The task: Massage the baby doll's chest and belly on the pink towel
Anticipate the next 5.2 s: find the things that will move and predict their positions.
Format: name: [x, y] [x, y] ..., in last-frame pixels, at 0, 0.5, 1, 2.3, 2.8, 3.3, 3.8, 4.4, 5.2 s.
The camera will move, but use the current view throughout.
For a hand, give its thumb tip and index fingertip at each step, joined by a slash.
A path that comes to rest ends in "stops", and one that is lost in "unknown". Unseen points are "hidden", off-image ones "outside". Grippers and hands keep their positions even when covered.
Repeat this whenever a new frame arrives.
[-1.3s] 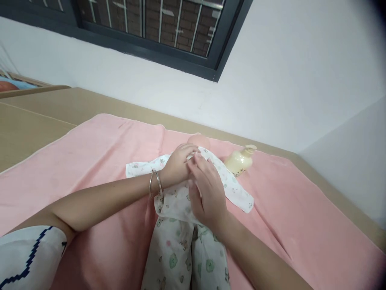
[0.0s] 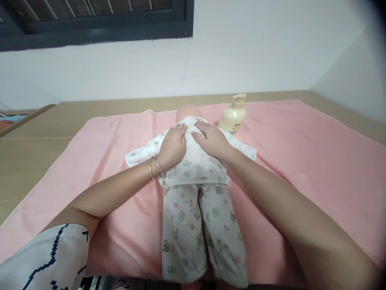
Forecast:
left hand: [183, 136]/[190, 126] [187, 131]/[187, 125] [187, 129]/[189, 129] [185, 130]/[190, 127] [187, 134]/[190, 126] [189, 136]/[191, 127] [187, 132]/[186, 126] stops
right hand: [193, 130]/[191, 128] [192, 132]/[195, 131] [196, 135]/[193, 138] [190, 135]/[188, 127] [192, 133]/[189, 132] [195, 128]/[191, 130] [194, 130]/[192, 126] [193, 129]/[195, 136] [193, 133]/[189, 131]

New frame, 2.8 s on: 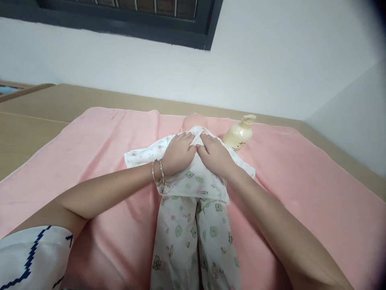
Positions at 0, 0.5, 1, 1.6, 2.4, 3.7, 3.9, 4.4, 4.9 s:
left hand: [193, 144]/[196, 135] [195, 147]/[198, 137] [193, 142]/[192, 135] [196, 145]/[196, 135] [195, 142]/[192, 140] [193, 140]/[192, 137] [194, 142]/[192, 137] [195, 136]/[192, 137] [196, 139]/[195, 137]
right hand: [198, 144]/[195, 142] [202, 139]/[196, 139] [201, 141]/[199, 136] [201, 140]/[201, 147] [200, 144]/[195, 141] [199, 143]/[196, 133] [199, 143]/[196, 133] [200, 144]/[196, 143] [200, 141]/[195, 135]

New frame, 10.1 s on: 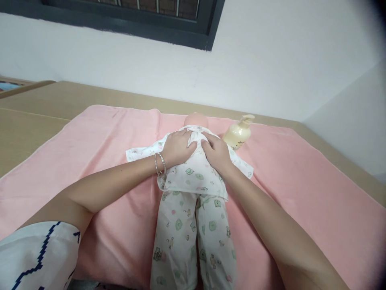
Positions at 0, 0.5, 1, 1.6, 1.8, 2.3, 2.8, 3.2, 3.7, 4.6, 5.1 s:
left hand: [194, 140]/[193, 137] [194, 140]/[193, 137] [194, 141]/[195, 134] [193, 139]/[194, 137] [196, 140]/[196, 142] [195, 140]/[194, 136] [196, 140]/[195, 135] [194, 138]/[195, 133] [196, 138]/[193, 130] stops
right hand: [203, 139]/[198, 131] [203, 139]/[199, 131] [201, 141]/[196, 131] [202, 143]/[200, 147] [199, 141]/[197, 136] [202, 143]/[197, 145] [200, 138]/[199, 135] [200, 139]/[198, 139] [200, 138]/[200, 138] [201, 134]/[202, 129] [202, 134]/[202, 128]

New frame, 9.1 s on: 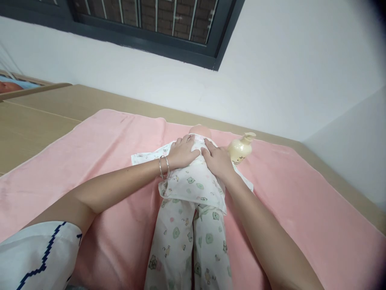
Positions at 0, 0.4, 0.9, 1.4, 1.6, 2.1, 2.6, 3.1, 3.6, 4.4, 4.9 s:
left hand: [198, 151]/[195, 135] [198, 150]/[196, 136] [198, 150]/[197, 137] [197, 150]/[197, 138] [198, 150]/[197, 138] [198, 150]/[196, 138] [198, 149]/[197, 140] [197, 150]/[197, 141] stops

